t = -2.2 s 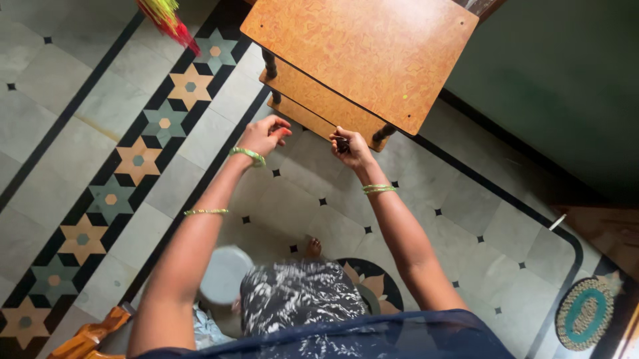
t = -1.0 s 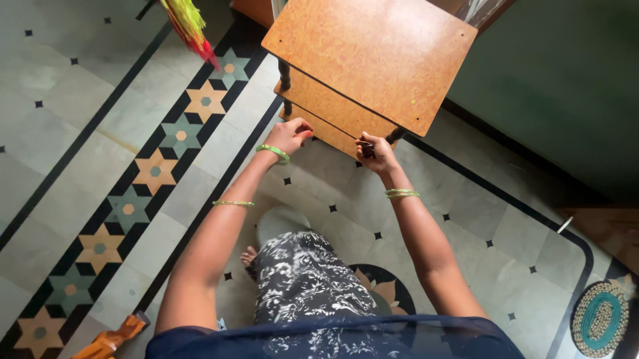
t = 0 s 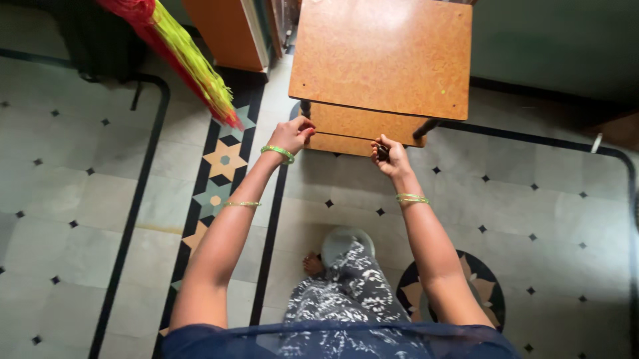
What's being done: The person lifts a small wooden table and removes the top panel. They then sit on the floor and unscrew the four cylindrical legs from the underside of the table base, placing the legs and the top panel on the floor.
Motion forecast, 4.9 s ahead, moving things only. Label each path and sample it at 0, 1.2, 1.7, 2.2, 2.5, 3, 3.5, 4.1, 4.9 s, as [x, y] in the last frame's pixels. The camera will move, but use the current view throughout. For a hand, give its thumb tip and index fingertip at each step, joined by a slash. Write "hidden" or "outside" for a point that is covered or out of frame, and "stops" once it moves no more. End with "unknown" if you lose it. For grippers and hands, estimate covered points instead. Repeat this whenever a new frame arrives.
orange wooden top panel: [381, 56] [381, 56] [381, 56] [379, 62] [381, 58] [377, 54] [334, 67] [288, 89] [251, 104]
bunch of small black screws: [383, 153] [420, 51] [438, 44] [449, 47] [455, 49] [465, 53] hidden hidden hidden
left hand: [313, 130]/[311, 127] [329, 39]/[327, 41] [324, 39]/[320, 40] [320, 46]/[303, 30] [308, 52]/[288, 41] [297, 46]/[283, 50] [239, 101]/[238, 114] [230, 170]/[227, 190] [222, 175]/[224, 186]
right hand: [383, 134]/[379, 139] [417, 32]/[416, 38] [434, 28]/[434, 32] [461, 44]/[468, 43] [461, 48]/[459, 52] [458, 44]/[459, 46] [425, 12]/[419, 13] outside [255, 8]/[255, 10]

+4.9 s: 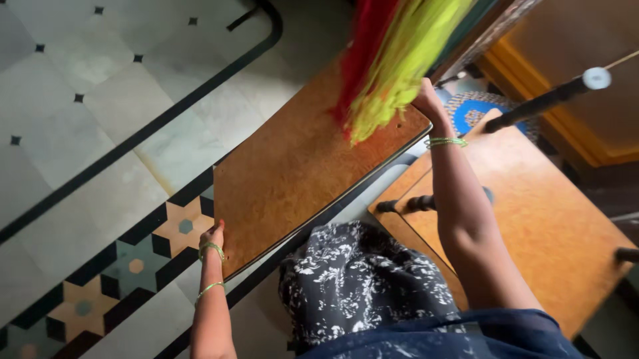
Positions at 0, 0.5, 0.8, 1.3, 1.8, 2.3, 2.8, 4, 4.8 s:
orange wooden top panel: [315, 165] [307, 176] [307, 176] [306, 171] [296, 166] [299, 161] [290, 137] stops
bunch of small black screws: hidden hidden hidden hidden hidden hidden hidden [225, 237] [277, 229]
left hand: [224, 216]/[219, 224] [225, 217]/[222, 229] [227, 212]/[223, 224] [232, 208]/[227, 217] [240, 208]/[231, 214] [255, 212]/[247, 216] [273, 191]/[277, 194] [232, 239]/[221, 219] [381, 170]/[382, 150]
right hand: [403, 83]/[400, 83] [399, 129]/[389, 127] [397, 145]/[386, 142] [394, 173]/[391, 176] [360, 188]/[359, 191] [348, 189]/[352, 190] [286, 194]/[282, 190] [293, 201]/[287, 201] [385, 194]/[376, 185]

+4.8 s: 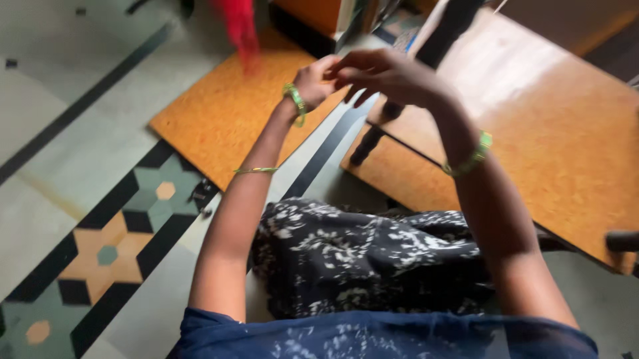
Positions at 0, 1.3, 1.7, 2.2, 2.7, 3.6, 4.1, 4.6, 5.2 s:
long black leg segment: [447, 30] outside outside outside outside outside outside [322, 39] [302, 137]
short black cylindrical connector: hidden hidden hidden hidden hidden hidden [437, 17] [437, 17] [414, 10]
left hand: [348, 84]/[344, 64] [457, 35]/[435, 7] [443, 55]/[426, 36] [446, 45]/[427, 24] [443, 42]/[427, 9] [453, 0]/outside outside [340, 38]/[327, 41] [305, 134]/[293, 121]
right hand: [350, 71]/[340, 73] outside outside outside outside outside unknown

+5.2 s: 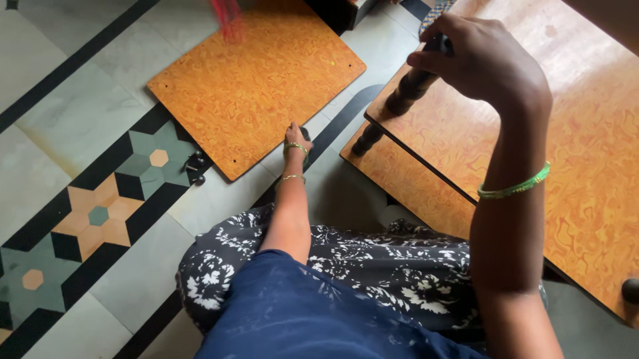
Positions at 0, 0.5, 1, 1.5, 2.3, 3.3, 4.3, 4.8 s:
short black cylindrical connector: [439, 46] [434, 40] [449, 40] [457, 49] [465, 41] [474, 37] [523, 20] [534, 34]
left hand: [308, 140]/[297, 125] [339, 93]/[327, 83] [425, 55]/[435, 34] [438, 91]/[430, 49] [439, 88]/[434, 43] [442, 88]/[434, 46] [429, 78]/[445, 50] [428, 80]/[442, 45]
right hand: [414, 60]/[430, 45] [422, 52]/[444, 25] [429, 50]/[450, 32] [430, 66]/[461, 23] [451, 53]/[450, 24] [450, 57]/[454, 25] [490, 29]/[498, 13] [490, 41]/[502, 26]

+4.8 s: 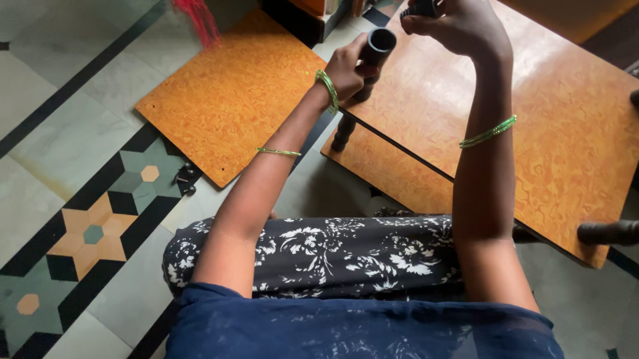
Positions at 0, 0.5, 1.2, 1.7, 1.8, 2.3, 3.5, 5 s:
short black cylindrical connector: [421, 9] [401, 77] [414, 84] stops
left hand: [371, 68]/[377, 37] [407, 47]/[405, 13] [504, 130]/[515, 116] [590, 233]/[601, 200] [606, 247]/[613, 206] [603, 243]/[600, 216] [591, 237]/[591, 210] [580, 242]/[594, 215]
right hand: [406, 25]/[414, 11] [397, 93]/[407, 76] [625, 105]/outside outside outside outside outside outside

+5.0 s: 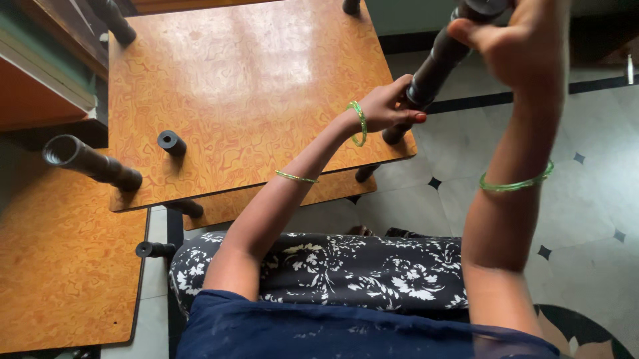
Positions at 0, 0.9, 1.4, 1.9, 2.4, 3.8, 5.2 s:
long black leg segment: [446, 52] [299, 43] [280, 39] [281, 47] stops
short black cylindrical connector: [172, 143] [172, 143] [172, 143] [172, 143] [172, 143] [172, 143] [184, 130]
short black cylindrical connector: hidden hidden [412, 66] [403, 73] [412, 72] [413, 78] [245, 93]
left hand: [425, 120]/[421, 88] [323, 60]/[299, 41] [306, 63]/[256, 39] [402, 99]/[398, 63] [409, 112]/[399, 87] [411, 119]/[406, 89] [220, 120]/[192, 98]
right hand: [466, 24]/[492, 9] [364, 48]/[391, 11] [394, 78]/[423, 56] [397, 77]/[409, 61] [402, 83]/[418, 62] [411, 99]/[396, 80] [253, 106]/[238, 81]

